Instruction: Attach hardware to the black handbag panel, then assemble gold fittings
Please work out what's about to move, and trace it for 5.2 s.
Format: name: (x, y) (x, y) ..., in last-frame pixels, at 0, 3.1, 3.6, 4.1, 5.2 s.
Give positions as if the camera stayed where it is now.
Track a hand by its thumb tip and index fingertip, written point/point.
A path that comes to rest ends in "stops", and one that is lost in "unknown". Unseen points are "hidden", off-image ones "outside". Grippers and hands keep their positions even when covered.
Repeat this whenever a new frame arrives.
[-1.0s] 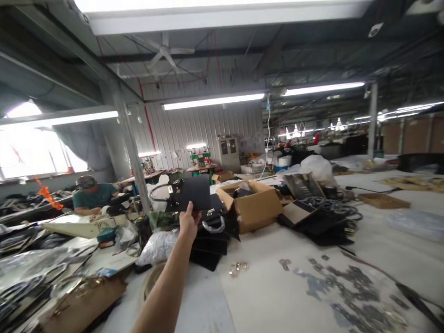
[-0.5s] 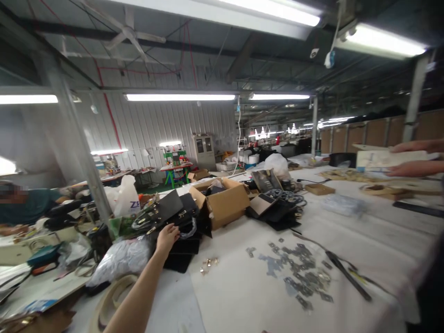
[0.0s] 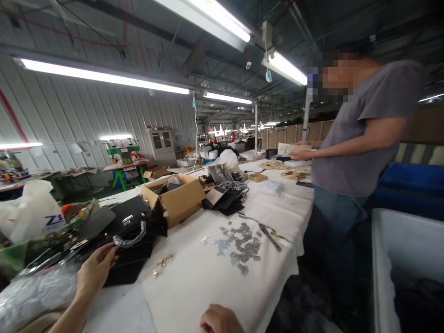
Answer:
black handbag panel with beige backing: (215, 196) (222, 201) (253, 292) outside outside
left hand: (117, 251)/(116, 246) (197, 275)/(201, 275) (198, 275)/(201, 274) unknown
right hand: (210, 332)/(204, 331) (234, 198)/(237, 193) (281, 268)/(278, 258) (254, 307)/(252, 283) (216, 301)/(216, 281)

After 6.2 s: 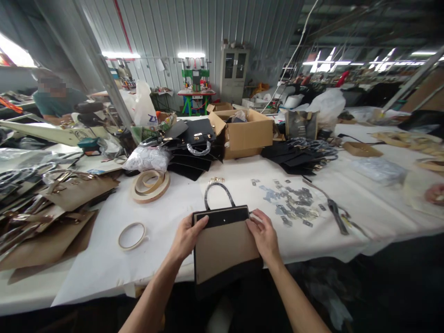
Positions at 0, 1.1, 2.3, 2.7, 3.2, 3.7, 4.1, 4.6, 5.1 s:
black handbag panel with beige backing: (226, 248) (217, 249) (220, 247) (219, 247) (219, 253) stops
thin white tape roll: (132, 236) (132, 236) (132, 236) (132, 236) (132, 236) (156, 235) (180, 229) (178, 229) (176, 232)
left hand: (207, 216)/(208, 221) (246, 247)/(242, 220) (202, 217)/(201, 220) (200, 217)/(200, 215) (161, 237)/(161, 225) (156, 248)/(159, 238) (181, 240)/(184, 232) (180, 241)/(190, 227) (187, 238)/(191, 236)

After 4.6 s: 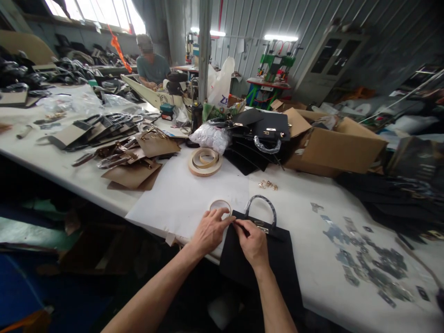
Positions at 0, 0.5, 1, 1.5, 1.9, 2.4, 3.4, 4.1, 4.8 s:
thin white tape roll: (220, 211) (219, 213) (221, 217) (219, 215) (185, 196) stops
left hand: (223, 224)/(237, 216) (232, 225)/(235, 225) (233, 228)/(236, 231) (230, 223)/(237, 224) (199, 202)/(206, 189) (254, 186)/(258, 178) (305, 232)/(304, 230) (303, 231)/(302, 228) (301, 231)/(301, 227)
right hand: (237, 224)/(232, 221) (237, 224)/(234, 224) (237, 227)/(235, 230) (252, 224)/(250, 226) (297, 224)/(295, 223) (295, 223)/(292, 224) (321, 236)/(315, 231) (309, 238)/(306, 235) (305, 237)/(305, 233)

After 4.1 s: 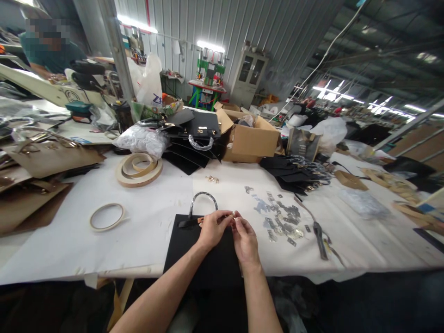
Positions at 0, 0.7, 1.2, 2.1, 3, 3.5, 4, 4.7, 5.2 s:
small gold clasp fitting: (234, 216) (233, 216) (233, 215) (234, 219) (242, 223) (241, 221) (238, 224) (240, 227) (241, 227)
left hand: (233, 217)/(233, 214) (232, 217)/(233, 213) (232, 216)/(233, 215) (234, 217)/(237, 219) (242, 232)/(242, 218) (239, 225)/(241, 221) (239, 228)/(243, 221) (240, 228)/(242, 226) (241, 229)/(243, 228)
right hand: (237, 221)/(237, 219) (236, 221)/(237, 217) (235, 219)/(237, 215) (237, 222)/(235, 218) (248, 223)/(245, 224) (244, 225)/(242, 220) (241, 229)/(243, 226) (242, 231)/(242, 232) (245, 229)/(242, 227)

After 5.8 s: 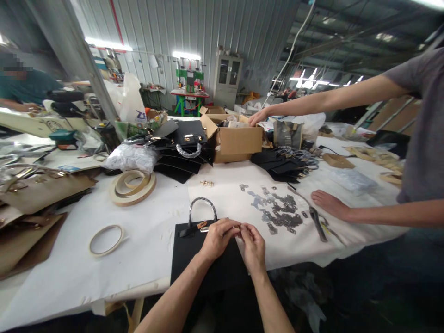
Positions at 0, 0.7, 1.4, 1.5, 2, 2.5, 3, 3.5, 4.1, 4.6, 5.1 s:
small gold clasp fitting: (238, 227) (233, 240) (232, 238) (234, 238) (230, 240) (228, 235) (208, 232) (206, 233) (206, 231) (206, 233) (205, 235)
left hand: (241, 230)/(245, 227) (229, 253)/(230, 236) (178, 225)/(180, 222) (175, 222)/(178, 219) (208, 238)/(209, 225) (225, 261)/(222, 242) (221, 260)/(221, 250) (220, 259)/(220, 252) (219, 259)/(219, 252) (194, 251)/(200, 240) (188, 238)/(187, 234)
right hand: (245, 227)/(241, 226) (239, 241)/(238, 231) (231, 240)/(231, 235) (233, 239)/(233, 233) (231, 238)/(231, 235) (231, 232)/(232, 227) (210, 229)/(210, 228) (208, 229)/(208, 228) (208, 234)/(203, 231) stops

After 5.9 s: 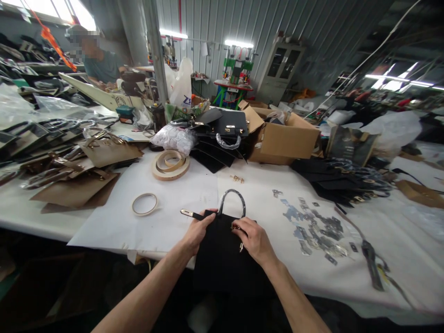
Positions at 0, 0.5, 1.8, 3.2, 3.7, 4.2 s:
black handbag panel with beige backing: (226, 254) (228, 253) (230, 256) (237, 258) (235, 259) (236, 262)
left hand: (217, 214)/(216, 210) (223, 218)/(221, 213) (223, 220)/(223, 215) (223, 223)/(223, 220) (216, 215)/(211, 203) (240, 232)/(233, 209)
right hand: (235, 229)/(230, 226) (236, 230)/(233, 230) (237, 231)/(232, 229) (242, 228)/(249, 219) (242, 230)/(254, 229) (247, 232)/(259, 228)

